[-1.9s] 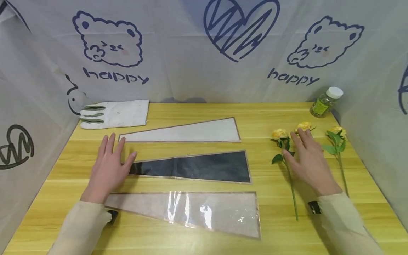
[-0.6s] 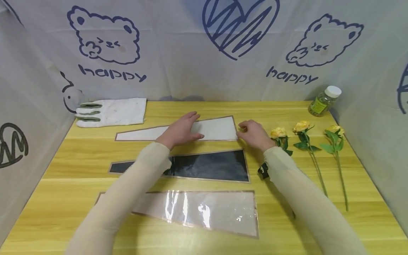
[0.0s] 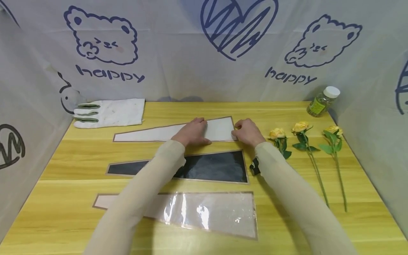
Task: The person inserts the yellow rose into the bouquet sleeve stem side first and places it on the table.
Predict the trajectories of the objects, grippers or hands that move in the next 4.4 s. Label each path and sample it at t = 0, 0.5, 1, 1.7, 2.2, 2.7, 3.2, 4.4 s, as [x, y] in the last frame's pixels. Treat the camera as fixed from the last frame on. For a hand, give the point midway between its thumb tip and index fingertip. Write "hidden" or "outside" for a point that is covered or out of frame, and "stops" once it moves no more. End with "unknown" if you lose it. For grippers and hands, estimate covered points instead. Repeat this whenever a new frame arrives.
white bouquet sleeve: [169, 133] [169, 133] [169, 133] [170, 132] [174, 133] [178, 132] [178, 132] [177, 128]
right hand: [231, 128] [230, 128] [228, 129] [231, 129] [232, 128] [233, 128] [234, 125] [237, 134]

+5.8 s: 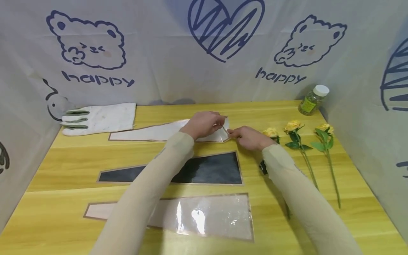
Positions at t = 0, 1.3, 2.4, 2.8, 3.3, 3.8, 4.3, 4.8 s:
yellow rose: [275, 140] [275, 140] [272, 158] [274, 142] [275, 113] [272, 101] [273, 98] [271, 105]
right hand: [228, 135] [270, 142] [274, 178] [273, 162] [264, 134] [254, 119] [253, 113] [249, 114]

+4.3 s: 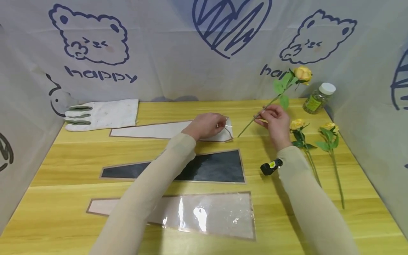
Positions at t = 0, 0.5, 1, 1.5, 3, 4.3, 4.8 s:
yellow rose: [280, 95] [278, 103] [273, 108] [268, 109] [258, 116] [246, 120] [246, 120]
right hand: [258, 111] [253, 112] [248, 115] [243, 116] [244, 117] [241, 118] [247, 114]

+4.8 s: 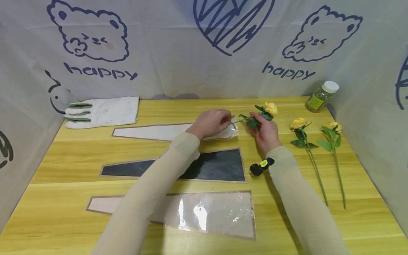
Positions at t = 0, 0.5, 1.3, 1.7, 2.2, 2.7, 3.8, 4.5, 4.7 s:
yellow rose: [247, 119] [241, 123] [238, 123] [240, 122] [236, 123] [234, 124] [229, 128] stops
right hand: [249, 113] [243, 116] [243, 116] [247, 114] [240, 118] [243, 116] [238, 120] [236, 123] [234, 124]

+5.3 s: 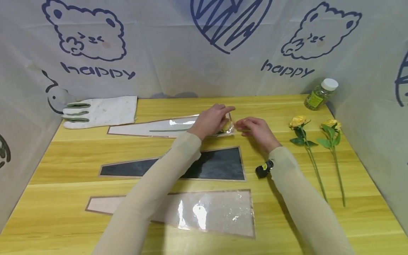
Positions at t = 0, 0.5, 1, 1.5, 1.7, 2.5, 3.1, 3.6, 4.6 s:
black bouquet sleeve: [197, 166] [197, 166] [197, 166] [197, 166] [197, 166] [197, 166] [156, 169] stops
yellow rose: [224, 127] [203, 127] stops
left hand: [228, 116] [228, 120] [224, 120] [204, 128] [200, 137] [215, 162] stops
right hand: [236, 122] [237, 122] [237, 125] [244, 135] [245, 141] [242, 161] [241, 161] [237, 162] [228, 164]

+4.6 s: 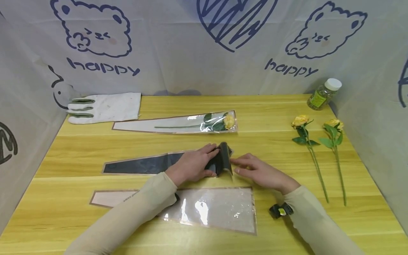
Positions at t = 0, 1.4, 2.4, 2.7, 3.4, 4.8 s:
black bouquet sleeve: [166, 162] [176, 160] [172, 160] [171, 159] [160, 163] [153, 171]
left hand: [216, 160] [233, 155] [232, 156] [229, 155] [226, 152] [226, 153]
right hand: [231, 162] [239, 159] [241, 157] [242, 157] [244, 158] [245, 158]

